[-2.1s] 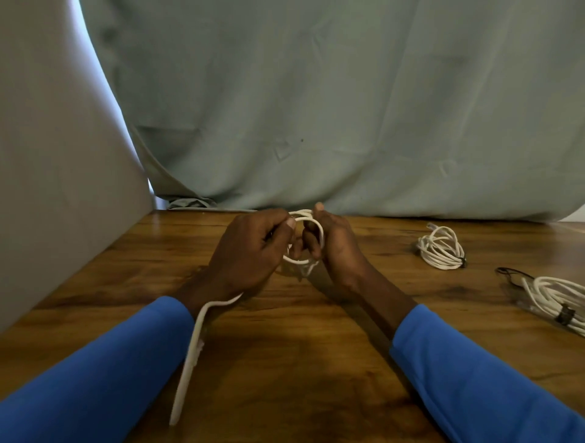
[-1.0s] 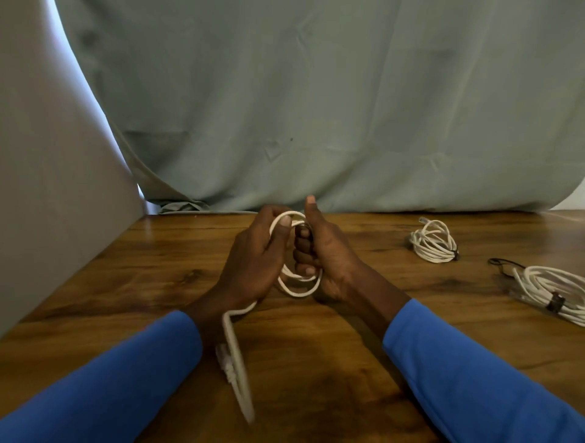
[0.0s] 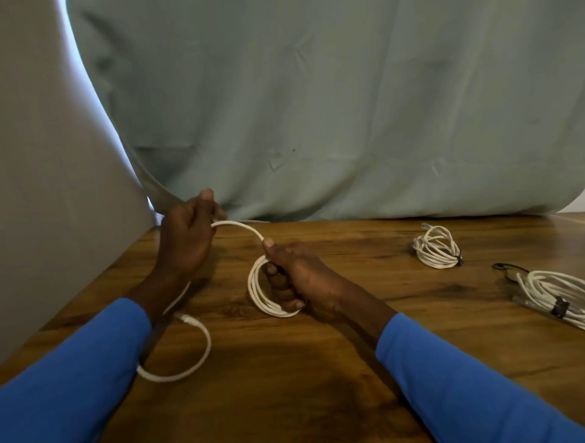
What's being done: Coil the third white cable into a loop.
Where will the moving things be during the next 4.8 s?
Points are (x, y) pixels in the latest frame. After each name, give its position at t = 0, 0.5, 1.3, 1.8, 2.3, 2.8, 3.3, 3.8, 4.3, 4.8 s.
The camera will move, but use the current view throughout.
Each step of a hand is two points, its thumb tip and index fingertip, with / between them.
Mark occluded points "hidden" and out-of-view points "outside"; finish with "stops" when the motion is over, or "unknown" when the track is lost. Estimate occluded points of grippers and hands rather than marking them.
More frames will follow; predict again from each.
white ethernet cable: (267, 284) (260, 283) (332, 226) (291, 269) (293, 256) (289, 273) (302, 248) (334, 231) (302, 234) (300, 257)
left hand: (204, 190)/(221, 215) (224, 189)/(223, 230) (323, 269)/(328, 265) (305, 246)/(307, 246) (302, 225)/(282, 247) (276, 229)/(263, 231) (278, 234)/(285, 225) (309, 268)/(331, 253) (315, 265)/(313, 253) (304, 254)/(305, 235)
right hand: (265, 239)/(275, 271) (256, 241)/(271, 266) (329, 207)/(326, 224) (290, 227)/(302, 256) (300, 209)/(304, 242) (295, 217)/(300, 257) (316, 213)/(324, 235) (363, 209)/(351, 221) (327, 197)/(292, 235) (310, 215)/(316, 247)

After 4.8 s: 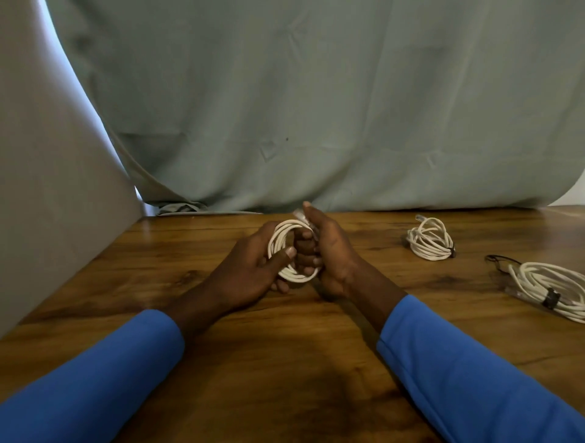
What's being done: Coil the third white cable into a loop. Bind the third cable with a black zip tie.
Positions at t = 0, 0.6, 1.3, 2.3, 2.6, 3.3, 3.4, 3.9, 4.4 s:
white ethernet cable: (292, 249) (292, 245) (290, 250) (501, 287) (498, 289) (343, 302) (315, 292) (289, 281) (293, 280)
black zip tie: (500, 259) (500, 259) (500, 259) hidden hidden (327, 246) (302, 241) (286, 249) (298, 249)
left hand: (296, 246)/(298, 226) (301, 223)/(304, 225) (276, 211)/(280, 221) unknown
right hand: (303, 206)/(308, 238) (309, 198)/(288, 219) (307, 214)/(290, 249) (544, 261)/(523, 269) (536, 257)/(517, 274) (347, 252)/(357, 300) (315, 245)/(325, 291) (297, 237)/(289, 268) (303, 224)/(281, 244)

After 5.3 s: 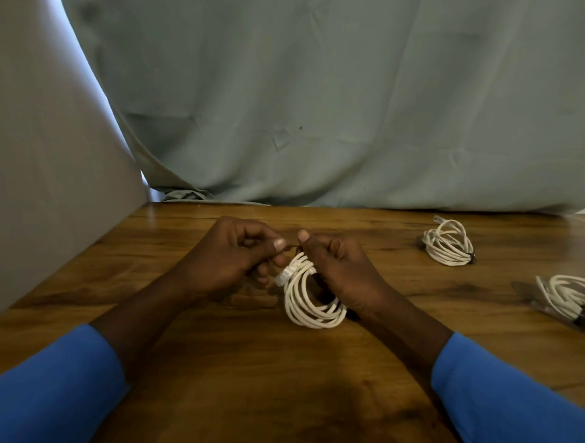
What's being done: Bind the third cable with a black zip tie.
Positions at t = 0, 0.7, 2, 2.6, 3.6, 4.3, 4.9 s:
white ethernet cable: (311, 292) (307, 287) (302, 281) (299, 291) (299, 286) stops
black zip tie: (292, 247) (305, 249) hidden hidden (290, 260) (294, 270) (292, 264)
left hand: (280, 244)/(287, 248) (290, 247)/(295, 238) (300, 265)/(303, 228) (303, 274)/(310, 232) (265, 216)/(268, 195) (289, 225)/(293, 209) (279, 213)/(286, 200)
right hand: (302, 233)/(300, 270) (309, 226)/(311, 265) (301, 228)/(292, 242) (288, 241)/(289, 255) (309, 230)/(306, 248) (310, 227)/(303, 244) (306, 229)/(300, 243)

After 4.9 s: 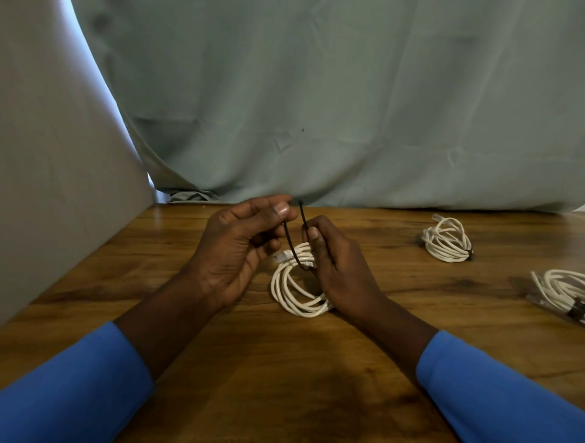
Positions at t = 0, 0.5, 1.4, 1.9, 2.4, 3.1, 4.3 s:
black zip tie: (297, 259) (296, 261) (284, 261) (287, 268) (286, 260) (289, 276) (290, 279)
left hand: (284, 212)/(290, 200) (283, 213)/(291, 202) (289, 211)/(297, 209) (296, 226)/(299, 237) (289, 225)/(291, 233) (290, 230)/(296, 227) (287, 226)/(289, 229)
right hand: (309, 227)/(303, 240) (308, 228)/(301, 240) (305, 229)/(298, 234) (302, 229)/(294, 218) (300, 231)/(291, 218) (296, 234)/(287, 231) (297, 233)/(294, 240)

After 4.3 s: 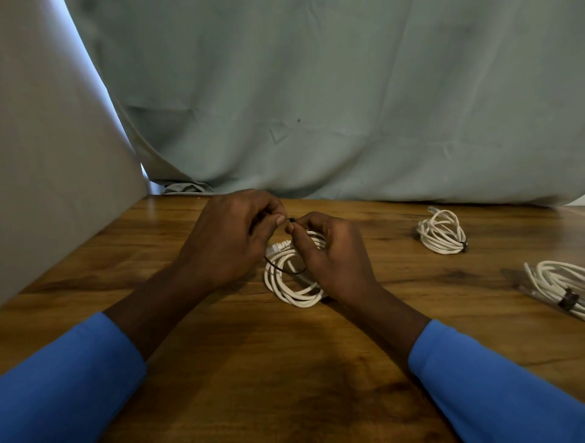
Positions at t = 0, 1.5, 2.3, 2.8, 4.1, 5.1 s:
white ethernet cable: (292, 272) (291, 273) (284, 285) (287, 290) (285, 281) (285, 247)
black zip tie: (284, 269) (279, 263) (251, 217) (249, 217) (279, 239) (285, 220)
left hand: (282, 216)/(283, 219) (289, 228)/(286, 216) (212, 169)/(220, 179) (194, 168)/(206, 178) (275, 220)/(264, 209) (287, 245)/(281, 209)
right hand: (292, 223)/(289, 231) (294, 223)/(282, 216) (282, 232)/(270, 246) (270, 243)/(275, 264) (279, 241)/(289, 251) (293, 225)/(287, 214)

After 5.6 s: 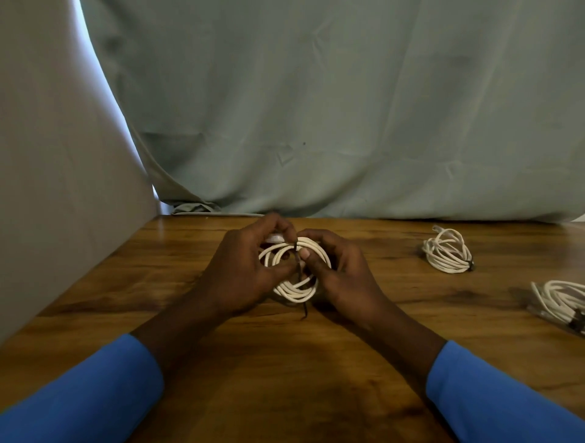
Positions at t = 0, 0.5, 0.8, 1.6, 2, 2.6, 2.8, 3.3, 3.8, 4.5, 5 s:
white ethernet cable: (295, 269) (296, 274) (287, 281) (286, 277) (295, 268) (284, 276) (285, 275) (313, 294) (305, 286) (285, 299) (288, 284)
black zip tie: (298, 259) (290, 248) (280, 248) (279, 258) (295, 246) (294, 248) (290, 243) (313, 246) (307, 256) (277, 235) (301, 255)
left hand: (302, 261)/(294, 241) (288, 233)/(289, 242) (281, 234)/(281, 229) (280, 257)/(288, 260) (294, 259)/(303, 254) (291, 266)/(294, 246) (289, 268)/(292, 245) (317, 272)/(308, 267) (294, 227)/(291, 238) (287, 235)/(282, 245) (294, 256)/(297, 263)
right hand: (303, 250)/(296, 236) (300, 257)/(292, 241) (291, 266)/(287, 254) (290, 261)/(280, 244) (303, 249)/(294, 238) (297, 270)/(286, 242) (295, 259)/(287, 243) (309, 236)/(304, 240) (313, 231)/(302, 245) (286, 258)/(283, 241) (294, 263)/(286, 242)

